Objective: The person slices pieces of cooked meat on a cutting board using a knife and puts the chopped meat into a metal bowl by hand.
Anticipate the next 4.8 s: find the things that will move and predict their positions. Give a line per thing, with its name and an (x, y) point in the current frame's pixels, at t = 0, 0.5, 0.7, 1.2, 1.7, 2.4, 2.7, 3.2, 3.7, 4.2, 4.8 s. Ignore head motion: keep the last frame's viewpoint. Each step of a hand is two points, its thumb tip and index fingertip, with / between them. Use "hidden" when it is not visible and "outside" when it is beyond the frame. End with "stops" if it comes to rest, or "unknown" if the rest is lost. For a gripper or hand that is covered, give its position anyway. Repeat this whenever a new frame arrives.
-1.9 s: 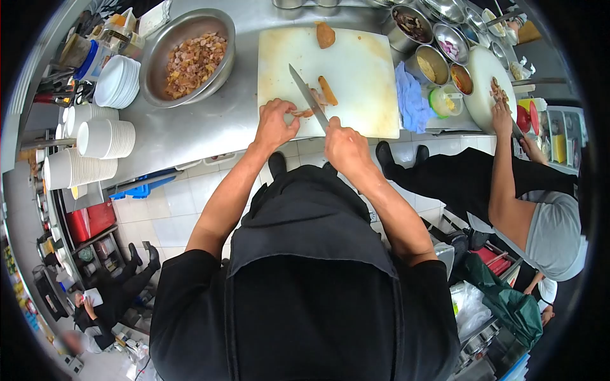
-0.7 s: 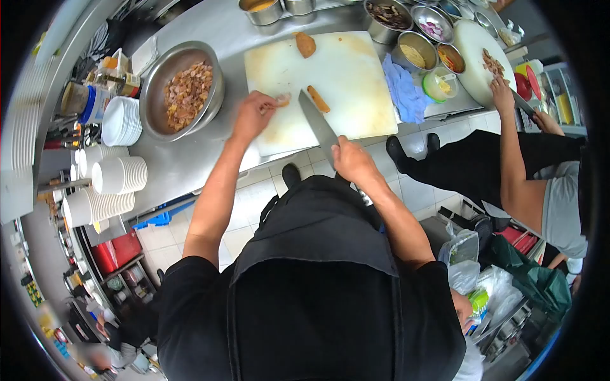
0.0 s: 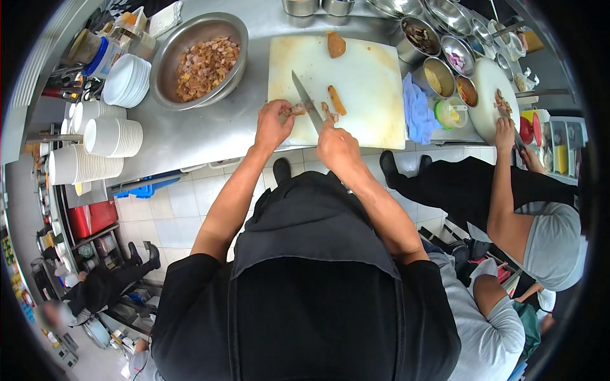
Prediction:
large steel kitchen knife: (313, 113) (303, 108) (301, 113) (358, 133) (282, 116) (361, 140) (340, 120) (322, 111) (320, 116) (311, 117) (366, 134)
thin strip of cooked meat: (295, 110) (293, 110) (293, 111) (326, 112) hidden hidden hidden hidden hidden hidden hidden
orange-brown strip of cooked meat: (336, 100) (336, 100) (336, 100) (336, 100) (336, 100) (328, 105) (315, 108) (309, 113) (311, 115) (309, 115) (315, 113)
left hand: (291, 114)/(288, 103) (289, 117)/(282, 107) (288, 118)/(282, 106) (338, 115)/(324, 94) (220, 41)/(212, 31) (309, 101)/(315, 97) (305, 111)/(304, 105) (302, 119)/(300, 112) (301, 121)/(296, 109) (298, 125)/(293, 118) (317, 123)/(312, 98)
right hand: (328, 135)/(328, 130) (318, 137)/(321, 133) (316, 135)/(319, 129) (368, 142)/(367, 147) (298, 127)/(306, 129) (367, 154)/(369, 155) (349, 143)/(354, 145) (337, 131)/(339, 127) (336, 141)/(337, 139) (329, 146)/(329, 142) (375, 142)/(371, 147)

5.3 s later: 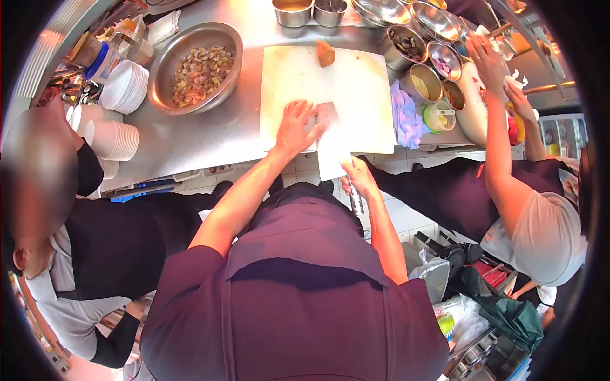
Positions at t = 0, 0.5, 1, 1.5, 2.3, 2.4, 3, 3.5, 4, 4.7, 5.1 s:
large steel kitchen knife: (335, 152) (305, 150) (328, 100) (325, 99) (325, 99) (325, 99) (325, 99) (344, 129) (363, 153) (335, 134) (326, 137)
orange-brown strip of cooked meat: (277, 123) (253, 129) (255, 159) (271, 162) (236, 133) hidden hidden hidden hidden hidden hidden
brown chunk of cooked meat: (325, 54) (325, 54) (325, 54) (325, 54) (325, 54) (325, 54) (325, 54) (323, 55) (332, 94) (305, 113) (289, 101)
left hand: (320, 125)/(313, 104) (244, 115)/(255, 109) (245, 136)/(272, 131) (262, 133)/(293, 134) (237, 114)/(251, 113) (181, 77)/(191, 72) (288, 125)/(286, 113) (335, 49)/(321, 38) (333, 90)/(334, 84) (306, 120)/(304, 102) (293, 112)/(287, 92)
right hand: (341, 159)/(340, 164) (316, 163)/(320, 164) (339, 130)/(331, 116) (287, 151)/(284, 144) (312, 135)/(313, 132) (326, 139)/(327, 139) (373, 180)/(375, 159) (353, 153)/(355, 143) (368, 169)/(366, 173) (345, 145)/(343, 150) (335, 149)/(334, 154)

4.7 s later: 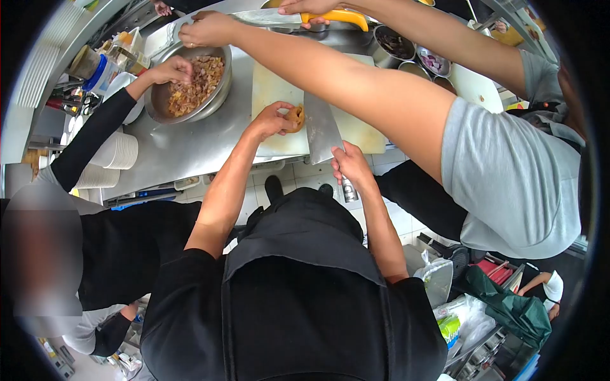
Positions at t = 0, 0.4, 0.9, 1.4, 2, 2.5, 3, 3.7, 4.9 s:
large steel kitchen knife: (324, 136) (316, 141) (316, 130) (311, 135) (295, 125) (307, 131) (310, 132) (308, 130) (296, 123)
brown chunk of cooked meat: (295, 118) (279, 107) (290, 118) (285, 118) (287, 116) (269, 120) (285, 115) (286, 123) (285, 124)
left hand: (296, 124)/(294, 107) (283, 118)/(277, 98) (288, 123)/(293, 107) (276, 129)/(272, 115) (286, 125)/(280, 113) (266, 128)/(263, 113) (277, 110)/(282, 101) (286, 127)/(285, 116) (282, 127)/(282, 122)
right hand: (334, 146)/(332, 152) (325, 152)/(325, 157) (327, 145)/(326, 152) (324, 152)/(327, 156) (305, 146)/(308, 141) (318, 141)/(322, 145) (322, 143)/(323, 144) (318, 144)/(319, 146) (310, 142)/(313, 136)

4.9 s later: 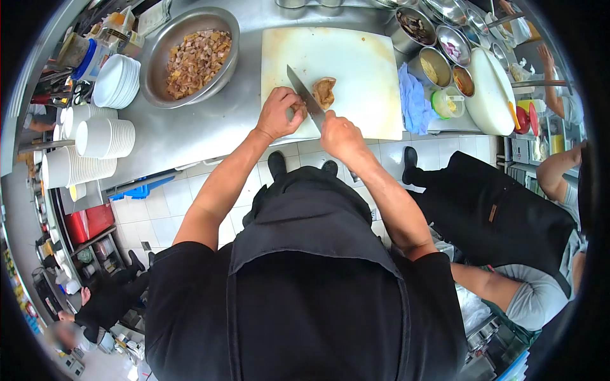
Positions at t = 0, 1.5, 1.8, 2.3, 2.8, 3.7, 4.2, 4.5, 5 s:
large steel kitchen knife: (313, 106) (300, 105) (302, 105) (339, 111) (348, 105) (346, 111) (328, 110) (324, 106) (312, 104)
left hand: (297, 109)/(297, 104) (291, 104)/(290, 101) (290, 104)/(288, 93) (287, 108)/(314, 93) (304, 106)/(305, 90) (306, 105)/(304, 90) (306, 98)/(309, 95) (307, 100)/(308, 91) (301, 103)/(302, 97)
right hand: (329, 127)/(331, 121) (314, 134)/(319, 128) (317, 130)/(321, 123) (349, 127)/(356, 123) (357, 126)/(363, 125) (354, 132)/(360, 131) (344, 130)/(346, 126) (341, 129)/(342, 125) (328, 131)/(331, 127)

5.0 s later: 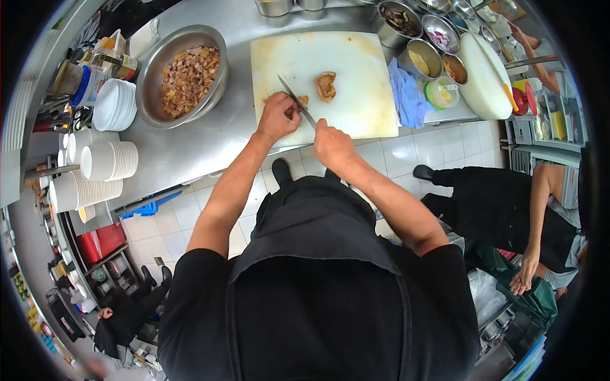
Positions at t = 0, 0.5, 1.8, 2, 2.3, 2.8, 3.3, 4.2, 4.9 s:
large steel kitchen knife: (304, 110) (306, 115) (297, 110) (295, 118) (290, 115) (283, 120) (282, 129) (299, 126) (363, 114)
brown chunk of cooked meat: (290, 110) (287, 114) (283, 116) (284, 116) (280, 116) (290, 108) (292, 108) (279, 100) hidden
left hand: (294, 110)/(294, 104) (292, 110)/(291, 107) (283, 119)/(280, 111) (283, 120)/(282, 116) (283, 124)/(280, 120) (278, 122)/(276, 120) (269, 125)/(266, 118) (282, 89)/(276, 76) (292, 72)/(288, 63)
right hand: (322, 135)/(325, 131) (324, 133)/(326, 128) (322, 129)/(323, 123) (320, 134)/(320, 129) (315, 132)/(315, 126) (307, 139)/(309, 135) (295, 143)/(301, 138) (304, 136)/(305, 139) (366, 126)/(369, 130)

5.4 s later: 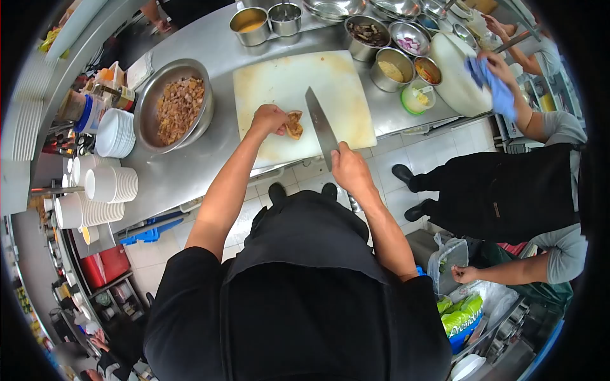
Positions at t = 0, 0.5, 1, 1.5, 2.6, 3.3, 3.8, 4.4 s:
large steel kitchen knife: (325, 136) (296, 128) (297, 133) (294, 132) (311, 132) (299, 127) (296, 131) (291, 133)
cut half of cooked meat chunk: (294, 124) (289, 127) (288, 130) (289, 131) (295, 131) (292, 130) (287, 132) (283, 135)
left hand: (289, 117)/(286, 116) (279, 122)/(281, 122) (281, 124)/(277, 122) (277, 129)/(274, 125) (302, 137)/(295, 114) (292, 132)/(293, 124) (289, 135)/(286, 132) (284, 136)/(282, 133)
right hand: (334, 150)/(340, 151) (312, 149)/(315, 146) (318, 153)/(320, 149) (312, 148)/(314, 144) (326, 155)/(330, 150) (318, 146)/(320, 144) (313, 152)/(317, 150) (308, 155)/(311, 150)

